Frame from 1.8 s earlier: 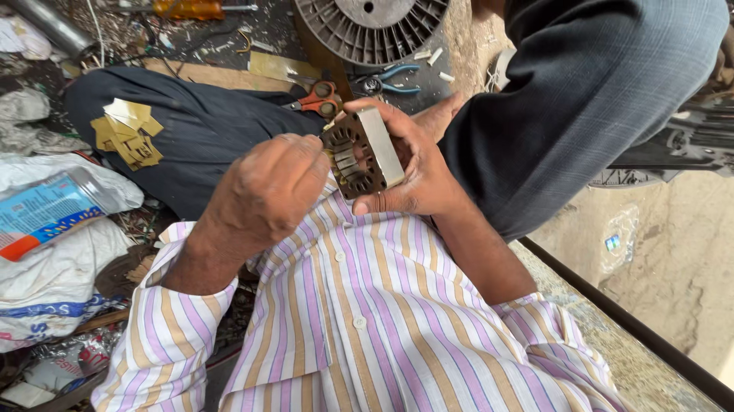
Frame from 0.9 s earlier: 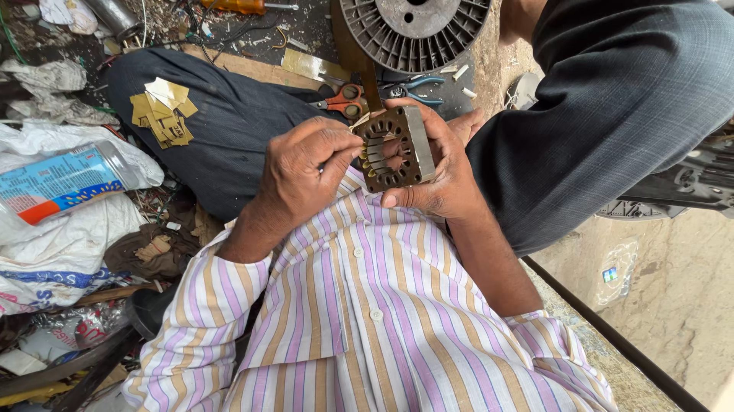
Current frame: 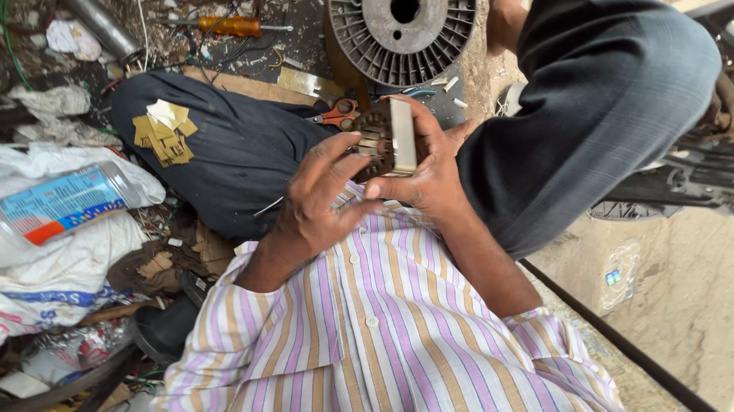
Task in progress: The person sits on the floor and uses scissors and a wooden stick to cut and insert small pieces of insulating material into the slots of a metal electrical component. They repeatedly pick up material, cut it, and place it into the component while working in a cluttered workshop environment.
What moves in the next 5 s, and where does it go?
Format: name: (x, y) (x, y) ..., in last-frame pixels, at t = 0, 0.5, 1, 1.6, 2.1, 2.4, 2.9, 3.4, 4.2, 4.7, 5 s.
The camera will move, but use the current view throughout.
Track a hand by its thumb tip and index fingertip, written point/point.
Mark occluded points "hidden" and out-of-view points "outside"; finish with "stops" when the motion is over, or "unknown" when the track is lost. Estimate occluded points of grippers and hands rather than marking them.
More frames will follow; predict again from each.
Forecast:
slotted metal stator core: (384, 140) (356, 122) (363, 120) (378, 131) (404, 131) (420, 139) (405, 143) (407, 147) (416, 135) (399, 141) (412, 184)
wooden stick with metal tip: (273, 205) (273, 205) hidden hidden (326, 157) (292, 167) (170, 192) (193, 157) (169, 196) (330, 265) (299, 269)
left hand: (362, 186)/(356, 152) (362, 188)/(352, 143) (370, 185)/(358, 141) (375, 186)/(363, 147) (309, 180)/(306, 176) (272, 186)/(269, 185) (330, 148)/(329, 134) (357, 140)/(354, 131) (311, 131)/(306, 124) (383, 147)/(386, 124) (412, 171)/(420, 159)
right hand: (370, 197)/(390, 100) (380, 130)/(371, 96) (382, 137)/(374, 94) (387, 130)/(372, 103) (396, 129)/(387, 91) (406, 129)/(402, 88) (394, 135)/(392, 98) (399, 133)/(397, 99) (409, 130)/(410, 98) (376, 149)/(386, 120) (436, 178)/(415, 154)

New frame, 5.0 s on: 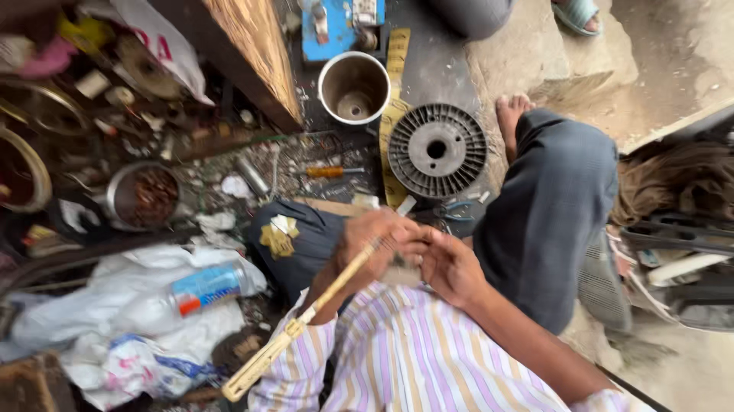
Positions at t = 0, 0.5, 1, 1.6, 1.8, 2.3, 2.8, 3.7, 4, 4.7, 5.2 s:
slotted metal stator core: (404, 263) (382, 256) (396, 238) (392, 243) (392, 241) (402, 237) (404, 228) (406, 148) (399, 155) (382, 152) (382, 152)
wooden stick with metal tip: (315, 307) (249, 295) (261, 283) (258, 260) (269, 285) (302, 275) (311, 276) stops
small yellow insulating paper piece: hidden hidden hidden hidden hidden hidden hidden hidden (227, 250) (212, 247) (207, 250)
left hand: (387, 236)/(392, 228) (317, 220)/(327, 202) (350, 248)/(349, 242) (356, 240)/(355, 240) (359, 239)/(357, 238) (320, 296)/(309, 307) (305, 293)/(288, 295) (223, 242)/(218, 235) (223, 244)/(216, 239) (204, 243)/(203, 241) (201, 244)/(194, 234)
right hand: (420, 255)/(403, 241) (383, 251)/(373, 242) (385, 229)/(376, 215) (384, 238)/(377, 222) (385, 235)/(378, 221) (401, 221)/(380, 218) (420, 211)/(393, 210) (397, 150)/(416, 127) (402, 132)/(412, 120) (397, 216)/(404, 192) (369, 242)/(370, 215)

